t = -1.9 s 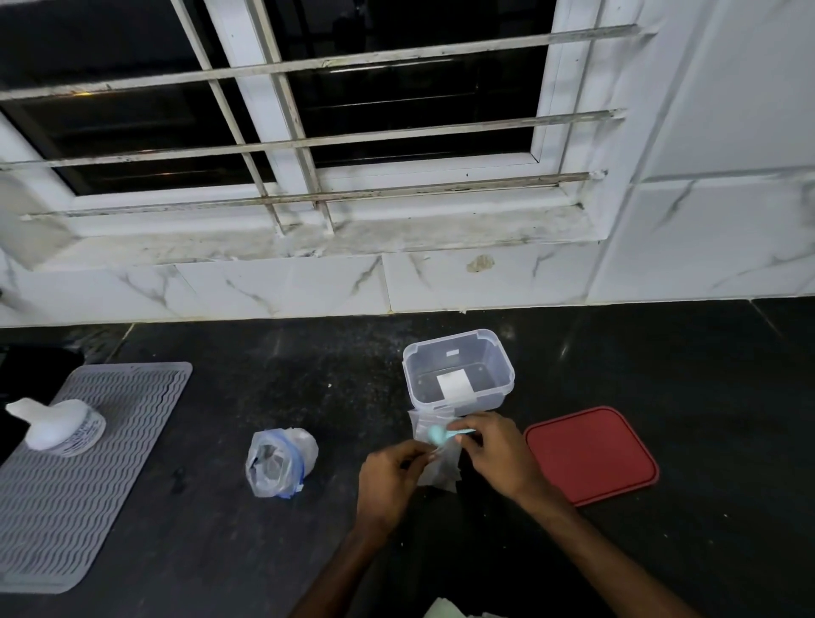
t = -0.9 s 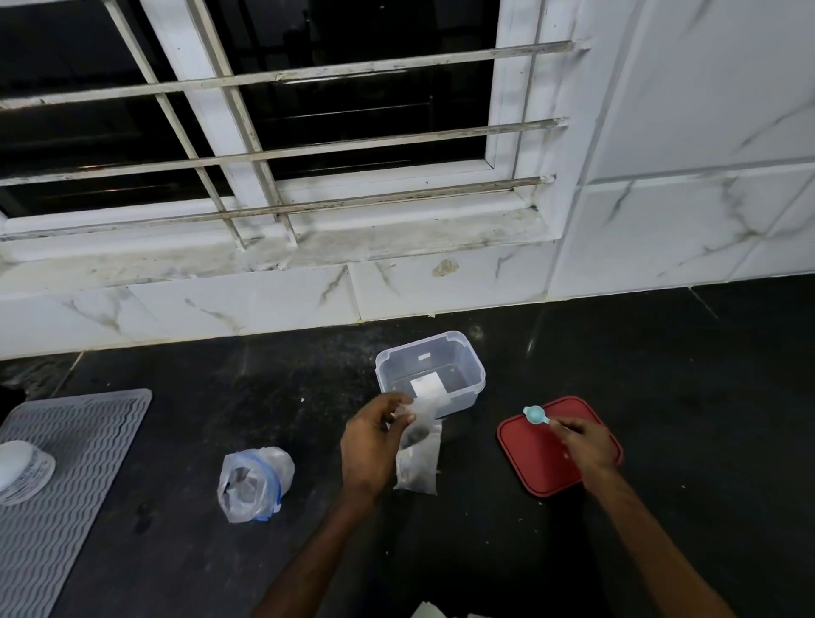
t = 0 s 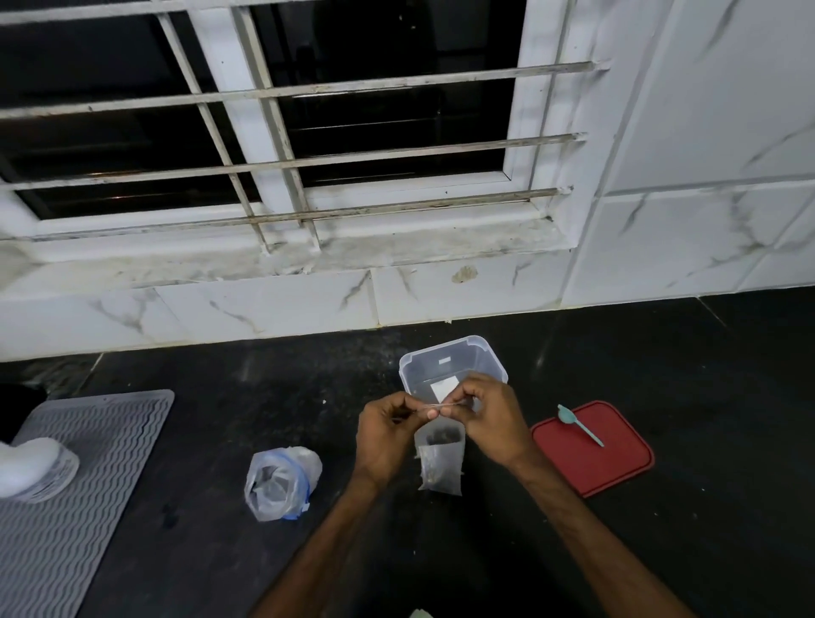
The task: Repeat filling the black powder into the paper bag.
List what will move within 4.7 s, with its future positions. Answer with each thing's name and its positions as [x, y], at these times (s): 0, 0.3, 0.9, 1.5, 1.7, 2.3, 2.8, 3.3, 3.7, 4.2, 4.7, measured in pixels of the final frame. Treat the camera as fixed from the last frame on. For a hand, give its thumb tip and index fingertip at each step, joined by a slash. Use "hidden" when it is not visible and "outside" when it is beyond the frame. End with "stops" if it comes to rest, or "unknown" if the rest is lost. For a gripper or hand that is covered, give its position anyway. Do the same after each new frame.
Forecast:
small translucent powder pouch: [437, 428] [425, 420] [420, 411] [418, 398] [420, 398] [438, 379] [434, 370] [426, 364] [433, 371] [429, 370] [428, 394]
left hand: [434, 413]/[432, 412] [411, 403]/[412, 399] [402, 389]/[405, 385] [398, 384]/[398, 382] [400, 388]/[401, 394] [424, 359]/[427, 361] [413, 354]/[416, 357] [408, 349]/[409, 350] [418, 352]/[420, 355] [379, 378]/[372, 364] [384, 400]/[385, 391]
right hand: [438, 410]/[449, 409] [427, 399]/[430, 396] [409, 384]/[412, 385] [419, 379]/[424, 374] [433, 380]/[439, 379] [433, 360]/[438, 358] [437, 348]/[437, 348] [440, 344]/[443, 343] [439, 354]/[442, 353] [440, 356]/[435, 354] [424, 369]/[432, 381]

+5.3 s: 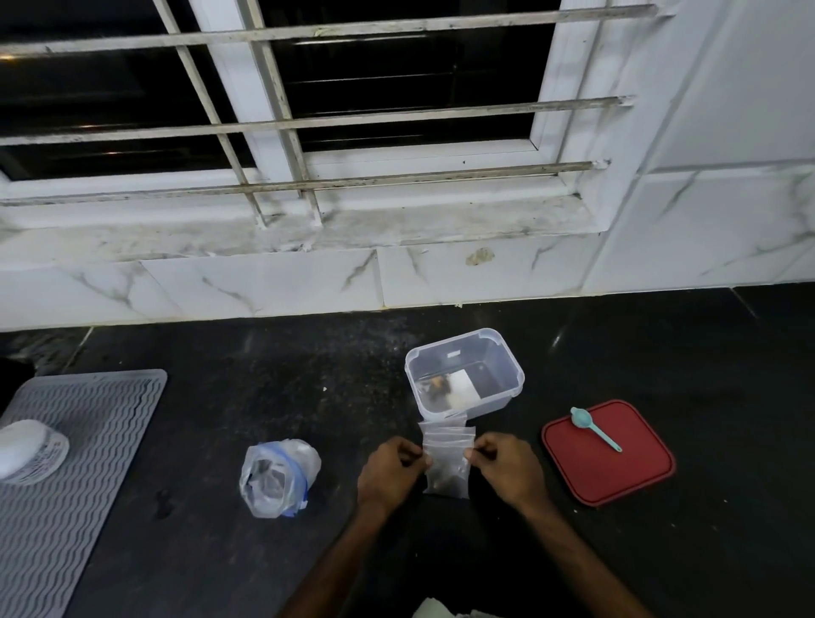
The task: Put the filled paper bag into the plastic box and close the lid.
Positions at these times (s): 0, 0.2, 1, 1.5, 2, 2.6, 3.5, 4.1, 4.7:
small translucent powder pouch: [447, 470] [445, 471] [458, 443] [469, 356] [477, 388] [477, 388] hidden hidden hidden
small translucent powder pouch: [448, 437] [448, 437] [448, 437] [448, 437] [448, 437] [456, 446] [456, 357] [442, 385] hidden
small translucent powder pouch: [443, 426] [443, 426] [443, 426] [443, 426] [443, 426] [443, 426] [443, 426] [443, 426] [479, 439]
left hand: [435, 461]/[424, 459] [434, 457]/[425, 455] [452, 425]/[447, 422] [428, 369]/[419, 337] [453, 444]/[454, 414] [455, 440]/[449, 422] [449, 342]/[439, 325] [443, 430]/[432, 401] [464, 435]/[467, 413]
right hand: [464, 453]/[472, 457] [463, 461]/[468, 461] [465, 427]/[467, 426] [481, 342]/[474, 343] [478, 365]/[473, 354] [460, 441]/[460, 438] [459, 346]/[456, 345] [447, 369]/[444, 371] [485, 423]/[476, 415]

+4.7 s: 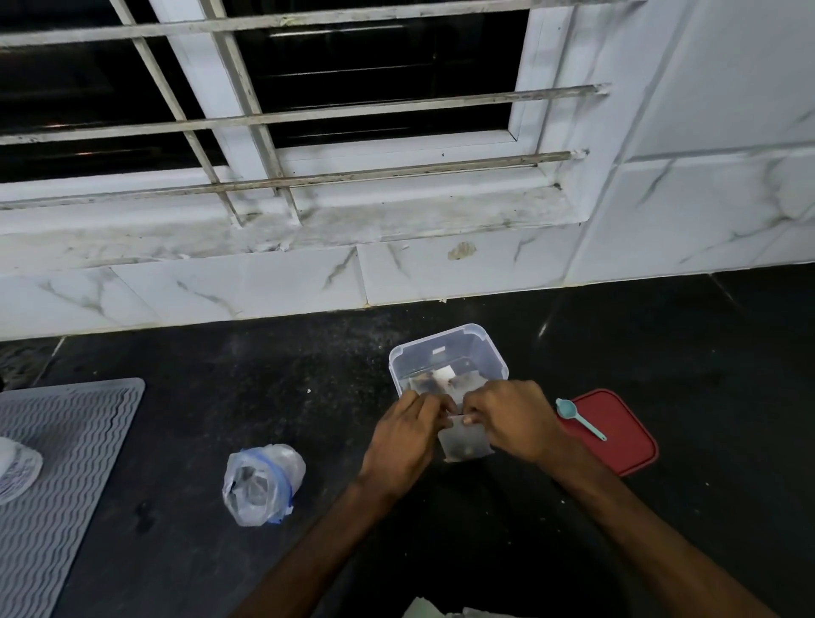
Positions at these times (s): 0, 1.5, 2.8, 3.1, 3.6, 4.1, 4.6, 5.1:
light blue measuring spoon: [579, 418] [561, 396] [541, 379] stops
red plastic lid: [597, 435] [597, 435] [597, 435] [593, 448] [595, 373] [455, 370] stops
small translucent powder pouch: [463, 436] [464, 372] [461, 380] [461, 380] [461, 380] hidden hidden hidden
left hand: [448, 432]/[451, 411] [481, 412]/[484, 379] [434, 394]/[429, 360] [428, 393]/[402, 355] [411, 399]/[393, 355] [409, 359]/[397, 345] [416, 367]/[390, 340] [433, 361]/[403, 334]
right hand: [469, 419]/[460, 412] [560, 403]/[560, 397] [506, 430]/[545, 386] [536, 453]/[541, 413] [615, 345]/[618, 308] [501, 342]/[494, 335] [485, 351]/[478, 326] [455, 351]/[460, 320]

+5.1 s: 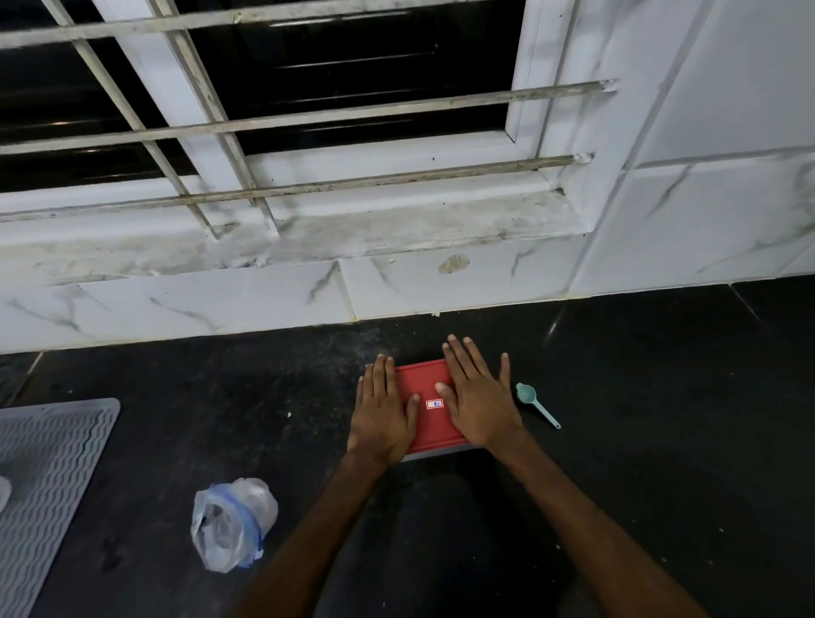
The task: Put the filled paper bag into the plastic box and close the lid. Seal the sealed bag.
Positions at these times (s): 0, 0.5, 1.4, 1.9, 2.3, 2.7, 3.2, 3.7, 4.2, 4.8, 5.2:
light blue measuring spoon: [537, 404] [537, 404] [537, 404] [532, 389] [526, 376] [463, 391] [461, 402] stops
clear bag with blue zipper: [233, 524] [233, 524] [233, 524] [233, 524] [233, 524] [233, 524] [240, 490] [286, 472] [276, 488] [248, 488] [257, 477]
left hand: [416, 393]/[387, 359] [426, 397]/[399, 353] [377, 361]/[377, 374] [434, 366]/[409, 350] [375, 405]/[359, 373] [249, 431]/[232, 410] [228, 506]/[219, 529] [236, 528]/[242, 500] [227, 459]/[235, 462] [206, 457]/[230, 464] [161, 441]/[186, 459]
right hand: [441, 381]/[449, 343] [439, 380]/[450, 344] [436, 381]/[446, 358] [525, 380]/[532, 362] [516, 382]/[520, 371] [443, 395]/[472, 362] [304, 473]/[306, 456] [279, 485]/[276, 475] [308, 468]/[300, 467] [245, 504]/[254, 483] [297, 451]/[298, 464]

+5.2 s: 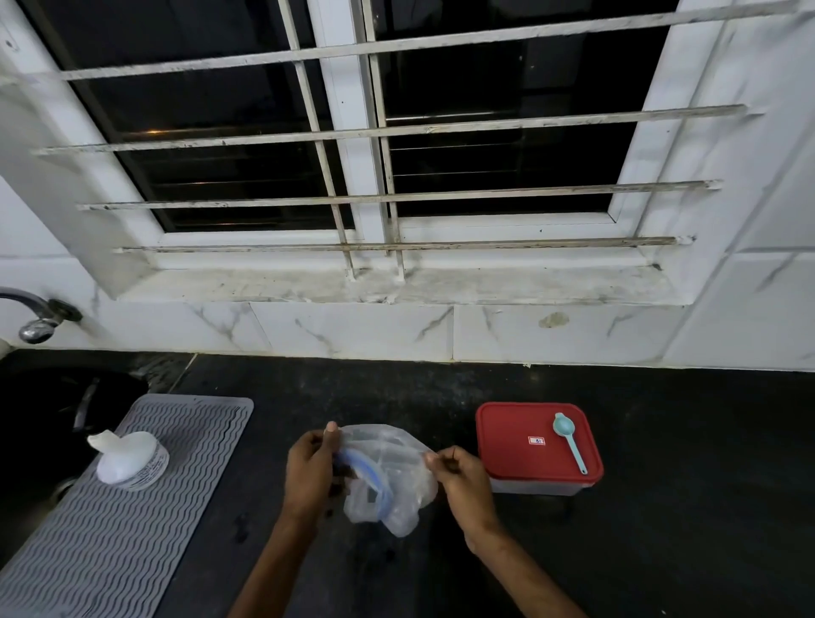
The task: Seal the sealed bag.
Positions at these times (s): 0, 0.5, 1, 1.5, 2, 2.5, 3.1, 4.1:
clear bag with blue zipper: [386, 477] [373, 451] [398, 430] [442, 395] [447, 387] [439, 401] [435, 401] [424, 404]
left hand: [337, 423]/[347, 444] [370, 453]/[364, 453] [386, 423]/[365, 422] [443, 408]/[407, 399] [389, 397]/[404, 393] [406, 369]/[403, 387] [400, 379]/[396, 379] [357, 361]/[367, 359]
right hand: [427, 457]/[426, 468] [408, 472]/[412, 460] [434, 447]/[438, 452] [460, 423]/[465, 425] [502, 416]/[506, 417] [489, 430]/[491, 434] [490, 426]/[497, 425] [475, 406]/[480, 394]

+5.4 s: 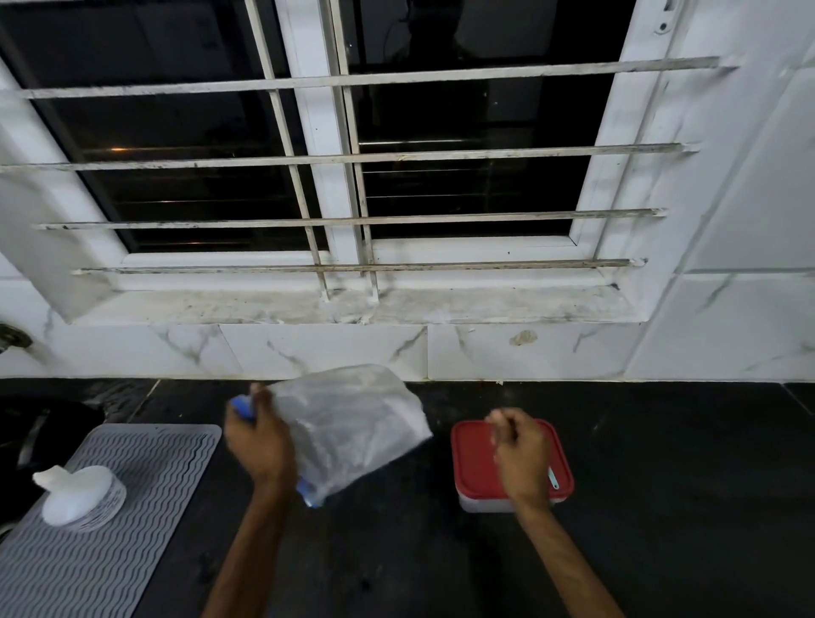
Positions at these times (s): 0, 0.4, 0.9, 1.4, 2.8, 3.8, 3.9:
clear bag with blue zipper: [346, 427] [377, 453] [377, 457] [383, 441] [370, 461] [393, 468] [402, 471]
left hand: [259, 385]/[270, 406] [301, 380]/[305, 406] [307, 382]/[313, 392] [335, 378]/[296, 356] [325, 387]/[334, 393] [395, 413]/[398, 397] [395, 417]/[400, 408]
right hand: [494, 416]/[486, 426] [417, 432]/[407, 416] [419, 433]/[412, 418] [416, 428]/[424, 415] [409, 423]/[413, 399] [391, 430]/[402, 398] [394, 430]/[410, 401]

